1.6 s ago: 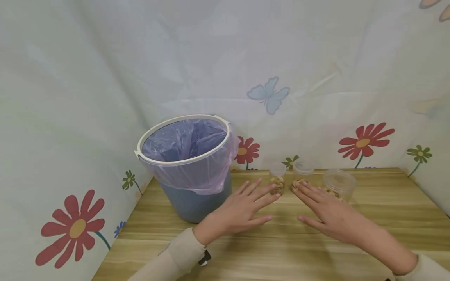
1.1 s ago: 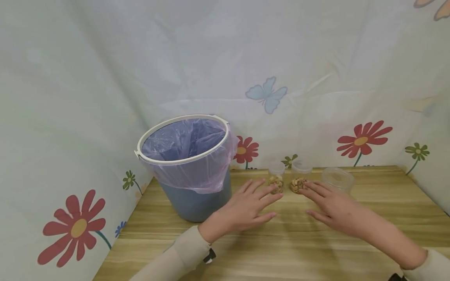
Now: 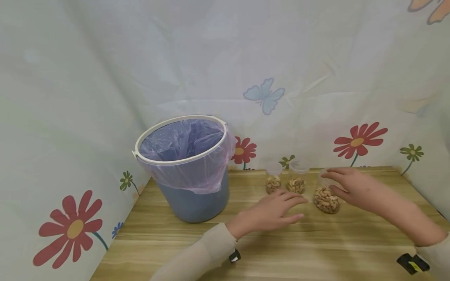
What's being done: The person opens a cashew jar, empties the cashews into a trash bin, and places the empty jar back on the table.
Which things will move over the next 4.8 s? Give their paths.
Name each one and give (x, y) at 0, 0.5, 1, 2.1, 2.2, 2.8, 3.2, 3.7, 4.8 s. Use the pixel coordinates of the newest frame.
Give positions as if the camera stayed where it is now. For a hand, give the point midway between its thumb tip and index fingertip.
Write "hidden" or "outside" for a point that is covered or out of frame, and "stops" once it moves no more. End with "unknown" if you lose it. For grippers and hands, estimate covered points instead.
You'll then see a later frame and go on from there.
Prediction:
left hand: (300, 206) (305, 194) (315, 189) (326, 185) (326, 186) (326, 190) stops
right hand: (317, 181) (322, 179) (328, 176) (319, 173) (319, 174) (319, 181) (321, 183) (325, 188) unknown

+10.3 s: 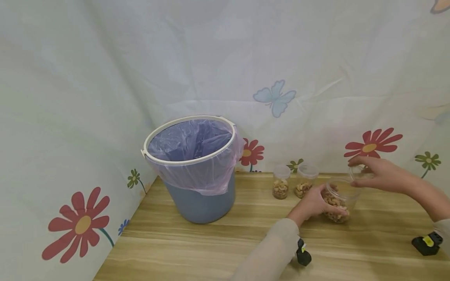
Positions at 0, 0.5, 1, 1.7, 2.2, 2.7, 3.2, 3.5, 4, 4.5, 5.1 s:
large clear plastic cashew jar: (340, 201) (341, 201) (341, 201) (341, 201) (340, 201) (341, 201) (340, 203) (341, 205) (334, 202) (327, 200) (304, 195)
large clear plastic jar lid: (359, 175) (372, 188) (367, 200) (372, 206) (369, 213) (368, 213) stops
left hand: (334, 198) (334, 198) (334, 198) (333, 198) (333, 198) (334, 198) (335, 200) (335, 202) (328, 199) (320, 198) (301, 195)
right hand: (341, 175) (357, 182) (352, 192) (355, 201) (360, 211) (361, 211) (361, 212) (360, 211) (353, 196) (341, 187) (323, 179)

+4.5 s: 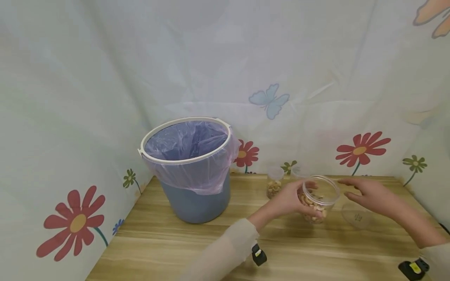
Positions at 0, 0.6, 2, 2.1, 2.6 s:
large clear plastic cashew jar: (319, 200) (297, 195) (251, 155) (248, 151) (220, 119)
left hand: (312, 197) (293, 194) (249, 155) (245, 149) (219, 121)
right hand: (332, 188) (315, 179) (270, 157) (266, 154) (248, 146)

